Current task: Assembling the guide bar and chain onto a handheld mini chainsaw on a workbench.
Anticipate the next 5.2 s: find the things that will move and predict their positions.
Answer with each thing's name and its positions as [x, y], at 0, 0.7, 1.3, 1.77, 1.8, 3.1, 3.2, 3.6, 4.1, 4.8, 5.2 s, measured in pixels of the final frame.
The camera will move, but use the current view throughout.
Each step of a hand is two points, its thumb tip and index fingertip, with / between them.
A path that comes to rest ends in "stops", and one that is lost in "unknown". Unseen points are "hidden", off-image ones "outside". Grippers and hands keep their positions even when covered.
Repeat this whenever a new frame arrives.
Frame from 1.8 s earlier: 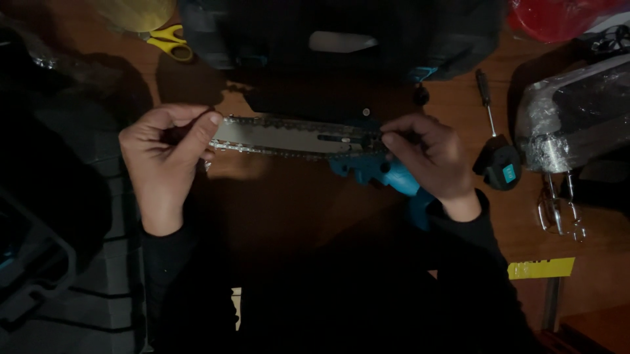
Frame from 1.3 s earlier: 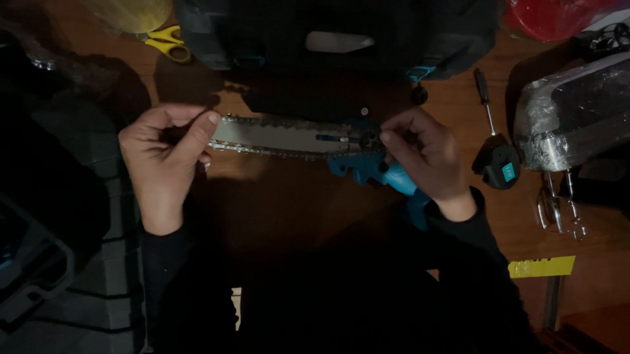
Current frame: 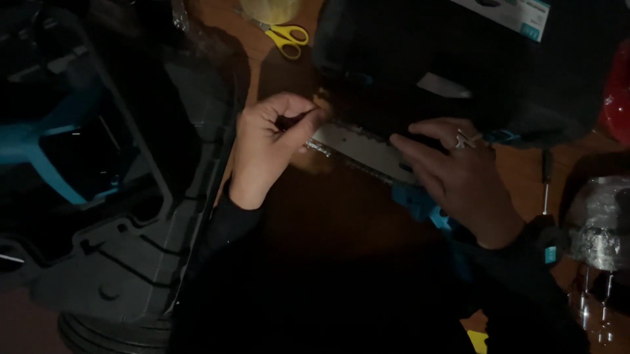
left hand: [318, 113]/[319, 109] [320, 115]/[318, 114] [318, 112]/[317, 112] [318, 108]/[318, 116] [318, 108]/[318, 117] [316, 104]/[316, 113] [315, 105]/[317, 115] [307, 106]/[315, 110] [308, 123]/[313, 115] stops
right hand: [406, 159]/[396, 139] [401, 146]/[398, 123] [401, 145]/[396, 126] [398, 146]/[398, 132] [398, 145]/[398, 132] [398, 148]/[403, 134] [400, 148]/[402, 134] [401, 147]/[403, 134] [401, 147]/[404, 133] [401, 149]/[403, 135] [404, 152]/[405, 139]

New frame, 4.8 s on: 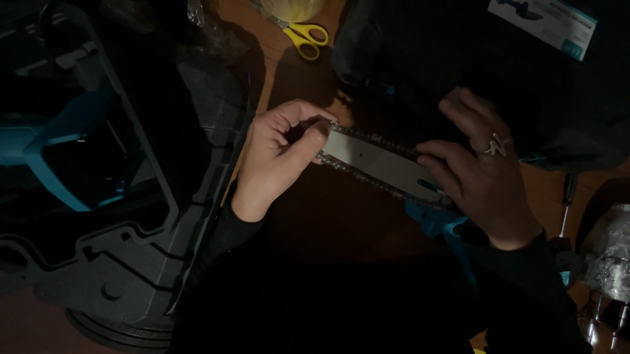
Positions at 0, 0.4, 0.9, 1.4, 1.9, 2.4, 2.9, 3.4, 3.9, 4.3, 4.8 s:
blue and black mini chainsaw body: [442, 221] [442, 221] [442, 221] [442, 221] [442, 221] [442, 221] [442, 221] [442, 221] [442, 221] [448, 232] [450, 233]
left hand: [325, 124]/[334, 120] [326, 127]/[336, 121] [328, 127]/[341, 121] [327, 134]/[337, 124] [329, 137]/[337, 125] [328, 139]/[335, 126] [327, 140]/[334, 126] [323, 140]/[332, 126] [323, 138]/[333, 124] stops
right hand: [421, 163]/[425, 148] [424, 166]/[426, 153] [424, 171]/[428, 159] [436, 169]/[427, 161] [446, 174]/[427, 163] [446, 175]/[429, 165] [443, 181]/[431, 171] [445, 181]/[436, 173] [469, 220]/[473, 201] [463, 228]/[464, 216] [463, 227]/[466, 216]

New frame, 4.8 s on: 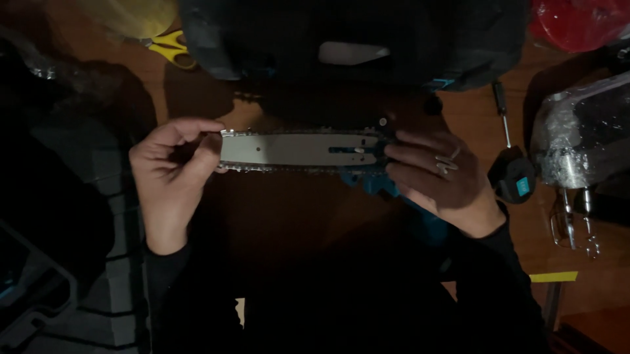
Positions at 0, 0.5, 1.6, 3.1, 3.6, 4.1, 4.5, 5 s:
metal saw chain: [286, 169] [288, 168] [290, 170] [283, 168] [279, 168] [277, 161] [278, 160] [270, 157]
blue and black mini chainsaw body: [394, 183] [393, 183] [392, 186] [384, 184] [382, 184] stops
left hand: [215, 141]/[217, 127] [220, 141]/[218, 126] [222, 138]/[220, 125] [211, 134]/[211, 123] [202, 127]/[209, 115] [216, 123]/[202, 97] [212, 114]/[196, 92] [275, 162]/[272, 151]
right hand: [395, 175]/[389, 165] [394, 176]/[394, 167] [388, 176]/[402, 160] [368, 169]/[374, 152] [360, 173]/[374, 161] [356, 173]/[369, 159] [358, 172]/[371, 161] [357, 172]/[368, 157]

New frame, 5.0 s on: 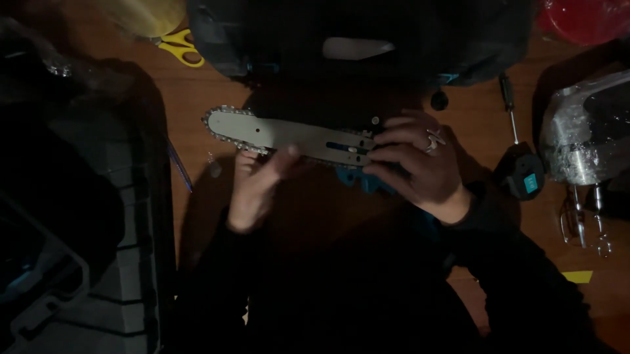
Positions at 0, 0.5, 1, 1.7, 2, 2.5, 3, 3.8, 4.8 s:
left hand: [283, 159]/[280, 148] [331, 154]/[329, 140] [327, 154]/[327, 142] [323, 151]/[322, 140] [323, 151]/[323, 140] [325, 157]/[321, 140] [320, 157]/[321, 146] [327, 167]/[327, 150] [253, 152]/[257, 149]
right hand: [363, 169]/[374, 154] [360, 171]/[375, 155] [361, 170]/[373, 153] [360, 169]/[373, 154] [361, 167]/[370, 156] [360, 168]/[360, 145] [363, 171]/[362, 149] stops

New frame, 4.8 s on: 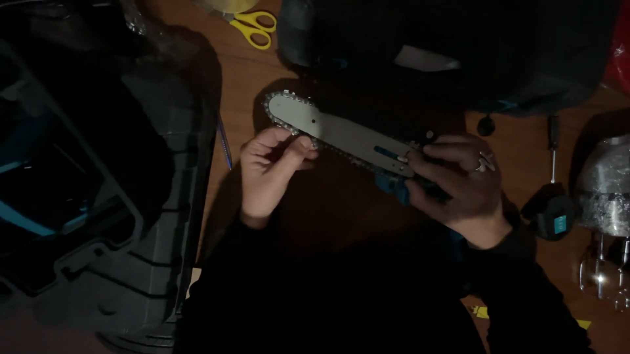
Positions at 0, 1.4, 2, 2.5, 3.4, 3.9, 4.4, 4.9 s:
left hand: [304, 141]/[308, 139] [303, 141]/[309, 135] [284, 132]/[290, 128] [289, 131]/[293, 133] [294, 130]/[297, 131] [315, 151]/[302, 137] [333, 160]/[322, 134] [331, 156]/[331, 139]
right hand: [409, 180]/[413, 160] [407, 180]/[413, 161] [405, 179]/[412, 161] [406, 179]/[412, 162] [397, 188]/[409, 161] [401, 181]/[409, 161] stops

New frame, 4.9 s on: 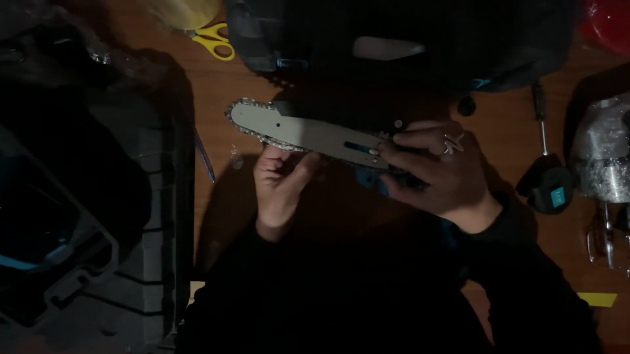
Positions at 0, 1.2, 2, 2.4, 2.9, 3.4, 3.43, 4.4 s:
left hand: [311, 157]/[308, 140] [312, 161]/[313, 148] [311, 160]/[314, 149] [313, 159]/[315, 148] [324, 164]/[322, 151] [328, 165]/[327, 152] [328, 165]/[328, 153] [331, 166]/[332, 161]

